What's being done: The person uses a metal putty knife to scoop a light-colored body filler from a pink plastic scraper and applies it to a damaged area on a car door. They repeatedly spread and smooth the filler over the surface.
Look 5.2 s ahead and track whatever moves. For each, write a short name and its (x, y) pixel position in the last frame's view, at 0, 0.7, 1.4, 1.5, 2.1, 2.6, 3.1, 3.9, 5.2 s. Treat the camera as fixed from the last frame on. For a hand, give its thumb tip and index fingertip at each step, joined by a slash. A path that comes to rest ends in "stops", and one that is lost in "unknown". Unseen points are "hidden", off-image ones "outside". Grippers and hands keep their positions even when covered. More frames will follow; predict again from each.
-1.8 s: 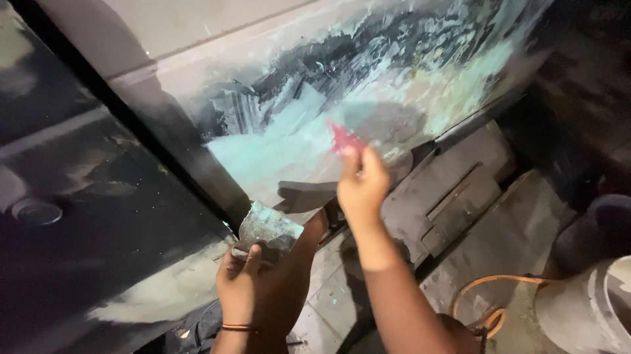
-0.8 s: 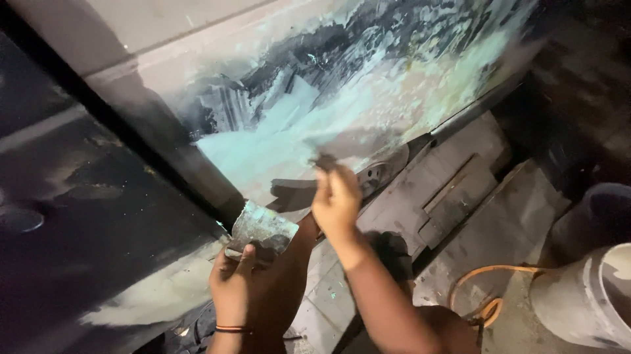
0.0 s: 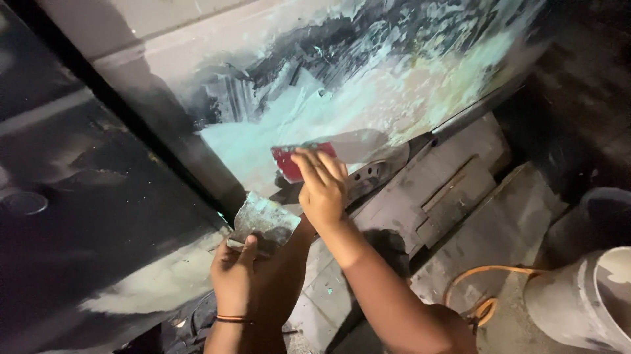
metal putty knife: (264, 223) (266, 223) (270, 221) (274, 223) (310, 233) (294, 232) (275, 224) stops
pink plastic scraper: (301, 160) (322, 104) (355, 167) (363, 183) (359, 245) (356, 220) (325, 95) (339, 109) (374, 153)
left hand: (253, 238)/(255, 240) (253, 237)/(254, 241) (259, 237)/(260, 244) (261, 238)/(261, 242) (298, 249)/(294, 255) (278, 247)/(273, 250) (258, 238)/(258, 241) stops
right hand: (314, 163)/(293, 154) (339, 115)/(330, 105) (358, 169)/(359, 154) (365, 190)/(372, 166) (372, 254)/(353, 239) (361, 225)/(353, 217) (320, 108)/(300, 99) (333, 123)/(316, 106) (380, 151)/(389, 144)

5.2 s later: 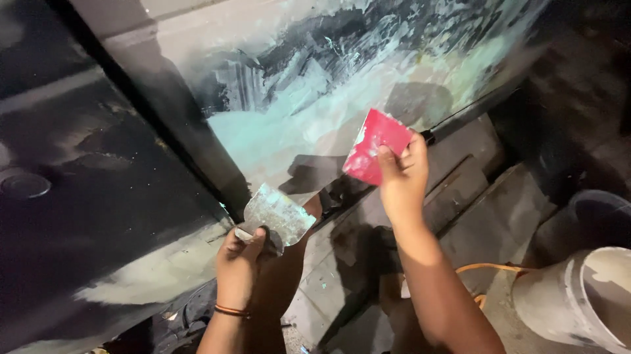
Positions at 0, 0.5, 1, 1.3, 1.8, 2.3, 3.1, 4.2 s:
metal putty knife: (277, 217) (301, 223) (305, 230) (301, 223) (327, 230) (335, 241) (316, 232) (330, 236)
pink plastic scraper: (378, 148) (363, 232) (352, 258) (372, 230) (363, 228) (361, 234) (362, 244) (365, 237)
left hand: (262, 231)/(261, 233) (279, 238)/(279, 234) (291, 238)/(291, 237) (290, 240)/(283, 232) (310, 251)/(307, 238) (323, 253)/(326, 246) (302, 249)/(300, 248) (322, 251)/(321, 239)
right hand: (384, 145)/(393, 139) (361, 236)/(367, 221) (363, 256)/(348, 246) (379, 231)/(388, 223) (375, 233)/(385, 222) (368, 234)/(377, 222) (368, 257)/(369, 253) (371, 236)/(385, 231)

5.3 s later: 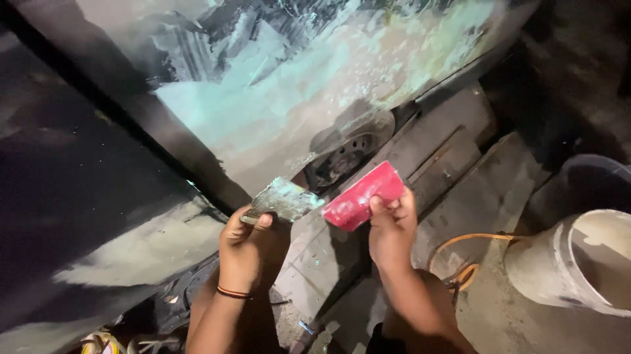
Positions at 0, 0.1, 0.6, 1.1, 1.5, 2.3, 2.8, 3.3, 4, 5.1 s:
metal putty knife: (284, 201) (286, 199) (301, 207) (289, 201) (278, 199) (291, 201) (258, 192) (275, 197) (256, 198) (268, 208)
pink plastic scraper: (363, 197) (355, 202) (333, 209) (332, 210) (353, 194) (322, 206) (334, 169) (352, 109) (289, 130) (208, 70)
left hand: (276, 216)/(271, 209) (274, 215)/(269, 208) (294, 223)/(289, 212) (279, 221)/(280, 217) (262, 216)/(259, 207) (284, 219)/(282, 209) (246, 211)/(246, 205) (261, 219)/(263, 206) (245, 217)/(247, 220) (256, 221)/(258, 210)
right hand: (373, 197)/(388, 190) (365, 203)/(379, 191) (343, 210)/(353, 202) (336, 221)/(334, 229) (366, 197)/(373, 194) (331, 204)/(340, 192) (343, 167)/(350, 171) (362, 110)/(364, 109) (299, 132)/(303, 127) (218, 78)/(198, 61)

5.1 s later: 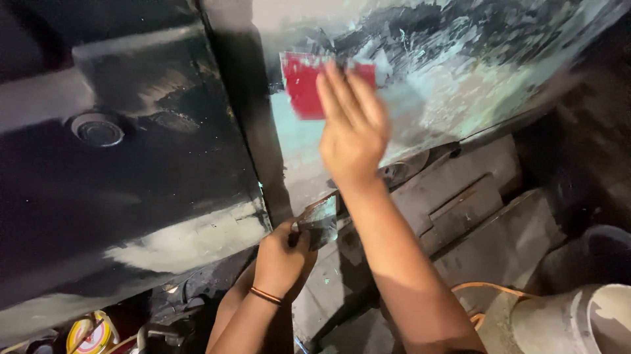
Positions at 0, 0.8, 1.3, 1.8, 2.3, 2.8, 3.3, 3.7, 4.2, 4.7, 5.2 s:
metal putty knife: (317, 223) (315, 220) (311, 214) (315, 214) (309, 222) (299, 218) (311, 211) (293, 222) (286, 215) (339, 219) (335, 224)
pink plastic scraper: (325, 87) (337, 89) (329, 126) (347, 76) (316, 138) (311, 90) (367, 113) (313, 93) (291, 153) (418, 224) (393, 248)
left hand: (304, 234)/(304, 222) (300, 229)/(298, 233) (298, 222)/(290, 237) (301, 229)/(297, 232) (302, 226)/(298, 233) (298, 224)/(289, 237) (298, 225)/(293, 232) (296, 224)/(288, 234) (296, 222)/(288, 231) (324, 231)/(321, 238) (319, 238)/(315, 237)
right hand: (329, 95)/(322, 77) (352, 95)/(329, 79) (332, 129)/(319, 119) (360, 81)/(338, 67) (326, 145)/(308, 132) (321, 119)/(322, 90) (366, 113)/(362, 94) (337, 123)/(323, 93) (321, 170)/(304, 147) (427, 236)/(422, 227) (394, 249)/(387, 236)

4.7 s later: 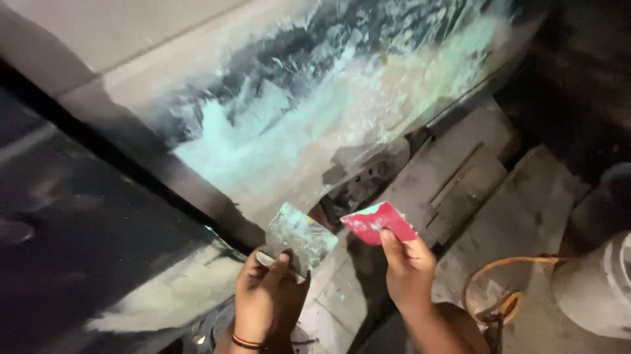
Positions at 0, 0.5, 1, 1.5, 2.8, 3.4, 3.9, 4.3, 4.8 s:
metal putty knife: (298, 240) (299, 245) (285, 247) (282, 238) (286, 239) (297, 243) (285, 236) (288, 242) (280, 240)
pink plastic scraper: (379, 224) (351, 257) (337, 248) (355, 230) (352, 235) (347, 240) (374, 234) (337, 253) (361, 237)
left hand: (286, 256)/(283, 263) (285, 262)/(282, 263) (270, 260)/(264, 268) (270, 253)/(267, 253) (273, 257)/(270, 252) (286, 264)/(282, 255) (274, 254)/(270, 250) (280, 257)/(273, 256) (267, 259)/(262, 252)
right hand: (388, 235)/(385, 226) (351, 258)/(344, 246) (349, 251)/(332, 237) (365, 237)/(360, 232) (359, 236)/(360, 229) (357, 241)/(360, 239) (386, 245)/(385, 235) (332, 267)/(334, 255) (375, 240)/(376, 234)

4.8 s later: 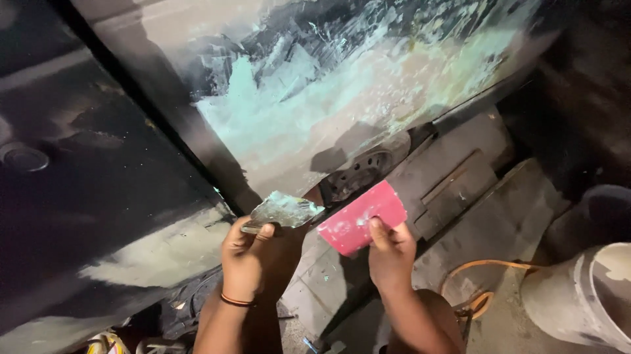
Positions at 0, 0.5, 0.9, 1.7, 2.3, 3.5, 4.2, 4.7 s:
metal putty knife: (283, 211) (306, 215) (297, 210) outside outside outside outside (311, 353)
pink plastic scraper: (362, 218) (348, 217) (375, 220) outside outside outside outside outside
left hand: (268, 227)/(264, 220) (295, 232)/(290, 222) (278, 226)/(276, 217) outside outside outside outside outside
right hand: (376, 222)/(376, 217) (364, 221)/(360, 215) (378, 227)/(383, 213) outside/(463, 353) outside outside outside outside

